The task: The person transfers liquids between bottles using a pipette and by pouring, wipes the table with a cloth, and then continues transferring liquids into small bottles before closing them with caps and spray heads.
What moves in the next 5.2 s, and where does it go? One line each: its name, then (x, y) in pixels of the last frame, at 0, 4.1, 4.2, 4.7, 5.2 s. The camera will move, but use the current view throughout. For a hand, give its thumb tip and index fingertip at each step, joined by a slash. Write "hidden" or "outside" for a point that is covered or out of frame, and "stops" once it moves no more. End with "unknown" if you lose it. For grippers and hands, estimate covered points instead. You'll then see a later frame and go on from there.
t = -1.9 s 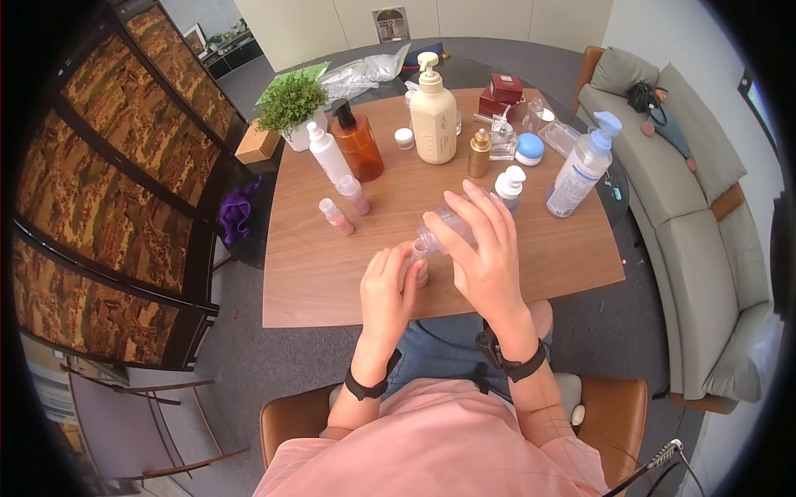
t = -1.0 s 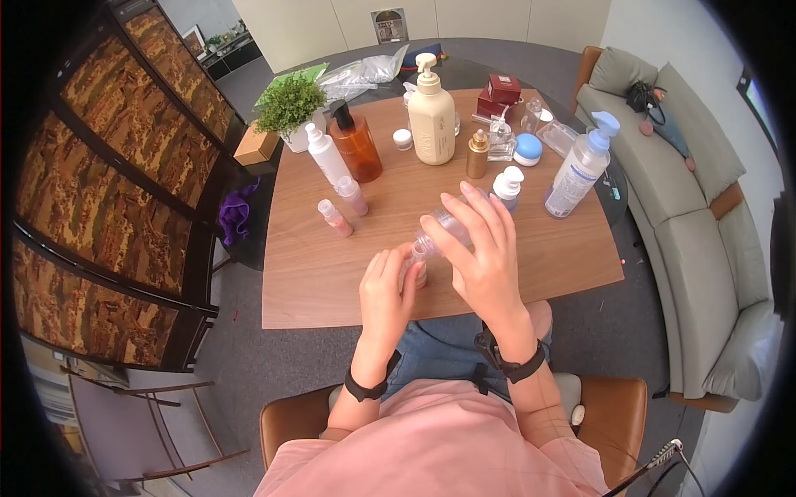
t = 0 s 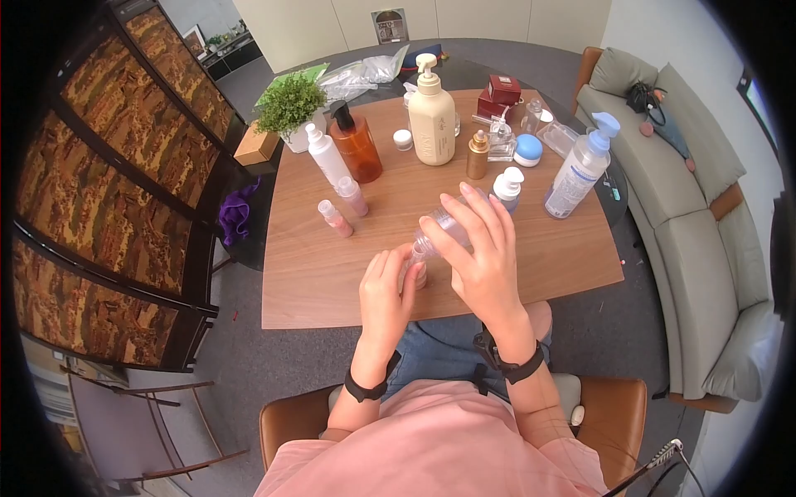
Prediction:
clear bottle with blue label: hidden (452, 233) (453, 233) (451, 234) (503, 234)

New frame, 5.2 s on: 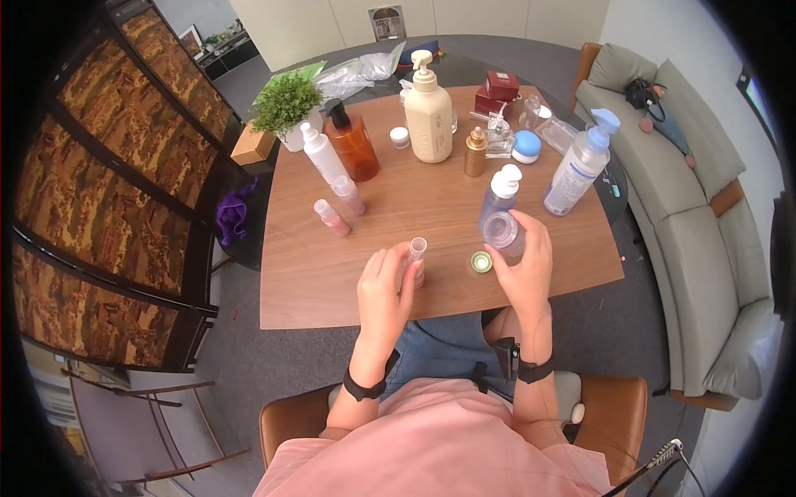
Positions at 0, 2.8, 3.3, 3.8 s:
clear bottle with blue label: (501, 232) (512, 242) (517, 242) (524, 236)
right hand: (490, 248)/(513, 214) (497, 251)/(523, 225) (501, 252)/(529, 225) (508, 249)/(534, 216)

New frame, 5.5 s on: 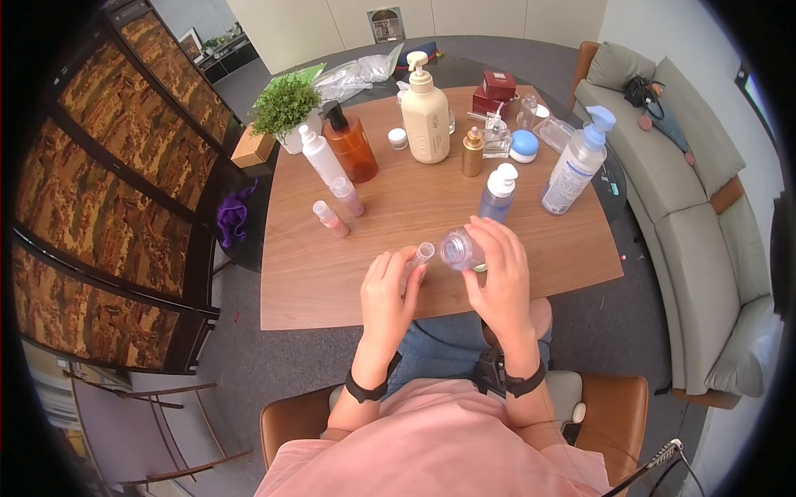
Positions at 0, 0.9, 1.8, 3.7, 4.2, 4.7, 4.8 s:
clear bottle with blue label: (463, 250) (454, 237) (452, 234) hidden (448, 234) stops
right hand: (470, 269)/(469, 228) (467, 253)/(455, 215) (465, 245)/(440, 217) unknown

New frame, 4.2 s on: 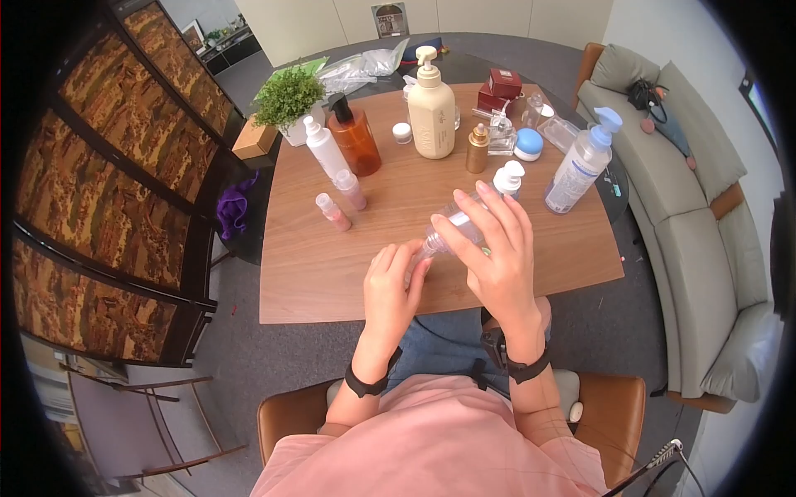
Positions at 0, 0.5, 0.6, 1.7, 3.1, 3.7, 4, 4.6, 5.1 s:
clear bottle with blue label: (455, 229) (452, 228) (451, 228) (443, 224) (533, 235) (529, 228) stops
clear plastic pipette: (422, 256) (420, 255) (420, 255) (415, 257) (407, 250) (409, 252) (407, 249) (398, 246) (393, 242)
right hand: (456, 245)/(438, 220) (448, 247)/(433, 222) (447, 248)/(431, 223) (436, 248)/(421, 231) (514, 245)/(547, 217) (516, 236)/(542, 213) stops

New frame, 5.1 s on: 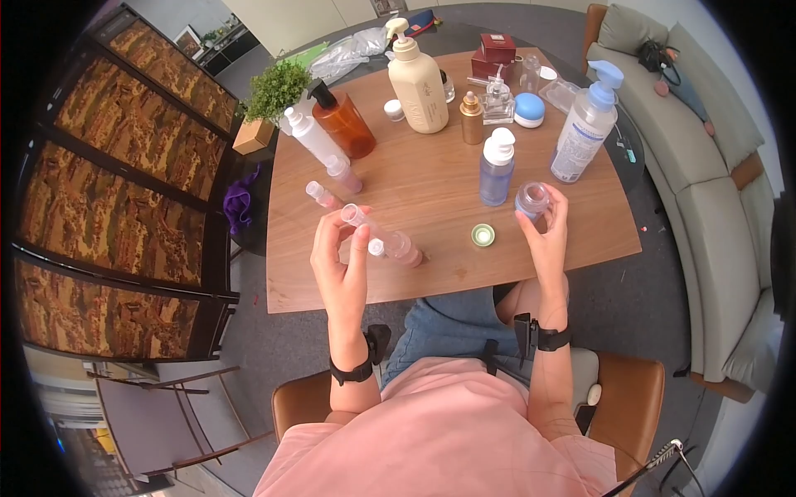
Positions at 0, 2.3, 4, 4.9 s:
clear plastic pipette: (372, 227) (369, 233) (362, 234) (355, 236)
left hand: (366, 224)/(360, 214) (375, 231)/(357, 223) (357, 231)/(352, 221) (350, 237)/(338, 222)

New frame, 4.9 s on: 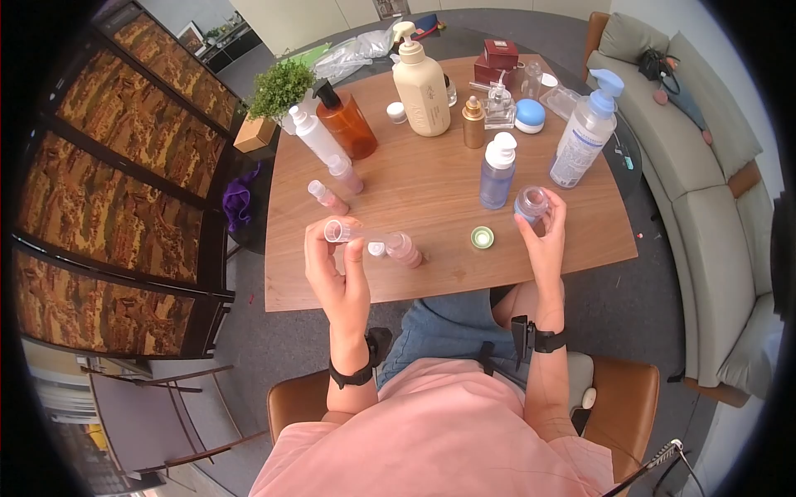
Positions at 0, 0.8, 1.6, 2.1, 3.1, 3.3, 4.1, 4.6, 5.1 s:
clear plastic pipette: (359, 234) (354, 243) (345, 252) (347, 252) (310, 244) (319, 249) stops
gold bottle cap: (481, 237) (481, 237) (481, 237) (481, 237) (481, 237) (481, 237) (464, 231) (415, 229) (391, 245)
left hand: (355, 234)/(343, 220) (349, 244)/(331, 228) (340, 256)/(319, 241) (345, 255)/(324, 244) (300, 259)/(289, 261) (314, 262)/(299, 256) (342, 265)/(318, 241) (412, 262)/(388, 233) (411, 259)/(389, 237)

